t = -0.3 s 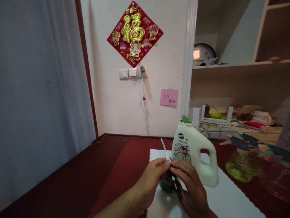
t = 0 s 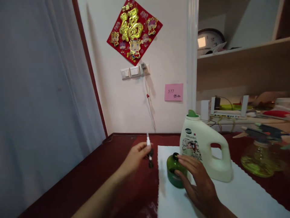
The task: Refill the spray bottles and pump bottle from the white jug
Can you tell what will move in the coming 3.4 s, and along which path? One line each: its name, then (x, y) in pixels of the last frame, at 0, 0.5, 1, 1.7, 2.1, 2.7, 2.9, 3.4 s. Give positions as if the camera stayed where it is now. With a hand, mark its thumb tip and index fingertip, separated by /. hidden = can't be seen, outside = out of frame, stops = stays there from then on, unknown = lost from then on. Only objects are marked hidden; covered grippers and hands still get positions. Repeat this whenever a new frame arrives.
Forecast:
black pump head with white tube: (150, 153) (123, 159) (125, 163) (128, 159) stops
round green pump bottle: (176, 171) (176, 171) (176, 171) (176, 171) (176, 171) (177, 163) stops
white jug with green spout: (204, 148) (204, 148) (204, 148) (203, 143) (215, 133) (246, 156) (243, 159) (236, 158)
left hand: (152, 145)/(154, 147) (128, 154)/(123, 159) (128, 153)/(122, 157) (170, 141)/(169, 139) (180, 180)/(176, 148) (182, 177)/(176, 148) (176, 167)/(174, 143) (182, 158)/(181, 149)
right hand: (180, 170)/(178, 161) (181, 168)/(177, 160) (192, 155)/(190, 147) (209, 138)/(212, 135) (223, 126)/(231, 124) (244, 143)/(240, 128) (242, 148)/(231, 133) (231, 155)/(222, 140)

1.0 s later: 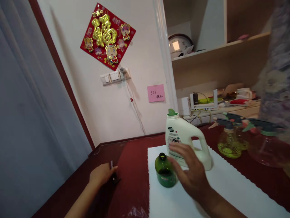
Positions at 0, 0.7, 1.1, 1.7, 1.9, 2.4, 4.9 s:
round green pump bottle: (165, 171) (165, 171) (165, 171) (165, 164) (164, 165) (163, 166) (161, 163)
white jug with green spout: (186, 142) (184, 140) (190, 129) (213, 147) (210, 151) (206, 151) (185, 137)
left hand: (116, 164)/(110, 170) (154, 143)/(154, 141) (167, 181)/(163, 148) (170, 177)/(164, 148) (163, 169)/(161, 144) (168, 158)/(167, 149) (167, 155)/(166, 149)
right hand: (172, 154)/(169, 147) (189, 134)/(192, 130) (196, 121)/(203, 118) (212, 134)/(209, 121) (211, 140)/(203, 126) (204, 147)/(197, 134) (195, 141)/(185, 133)

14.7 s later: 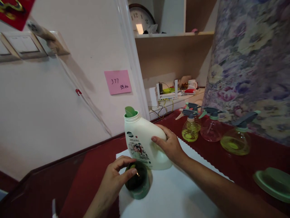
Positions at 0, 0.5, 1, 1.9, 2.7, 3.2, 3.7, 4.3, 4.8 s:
black pump head with white tube: (54, 211) (54, 211) (54, 211) (54, 211) (54, 211) outside outside (88, 186) (133, 175)
round green pump bottle: (137, 181) (138, 178) (139, 181) (138, 180) (150, 199) (149, 200) (149, 200) (148, 198) (147, 196)
left hand: (137, 168)/(136, 162) (135, 168)/(137, 161) (121, 153)/(125, 150) (147, 191)/(128, 160) outside/(135, 169) outside/(77, 216) outside (85, 191)/(84, 174) (138, 182)/(136, 168)
right hand: (151, 137)/(153, 127) (164, 171)/(159, 163) (154, 199)/(148, 171) (158, 199)/(149, 170) outside/(149, 175) unknown

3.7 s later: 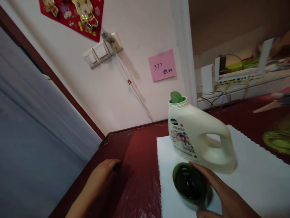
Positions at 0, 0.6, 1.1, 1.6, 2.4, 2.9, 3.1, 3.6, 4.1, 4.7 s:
black pump head with white tube: (116, 166) (151, 150) hidden (232, 160) (202, 163) (170, 173) (167, 174) (164, 174) stops
round green pump bottle: (191, 186) (191, 184) (191, 182) (190, 180) (193, 182) (194, 190) (193, 188) (190, 178) (192, 189) (191, 190)
left hand: (118, 169)/(125, 165) (141, 152)/(138, 140) (186, 166)/(183, 152) (194, 175)/(191, 161) (195, 177)/(194, 163) (197, 181)/(197, 167) (197, 182)/(196, 169) (210, 194)/(190, 162) (198, 184)/(197, 163) (193, 180)/(197, 164)
right hand: (207, 208)/(196, 165) (206, 209)/(191, 163) (202, 209)/(189, 161) (200, 209)/(188, 159) (206, 196)/(199, 158) (197, 170)/(190, 145) (199, 169)/(189, 146) (201, 171)/(182, 162) stops

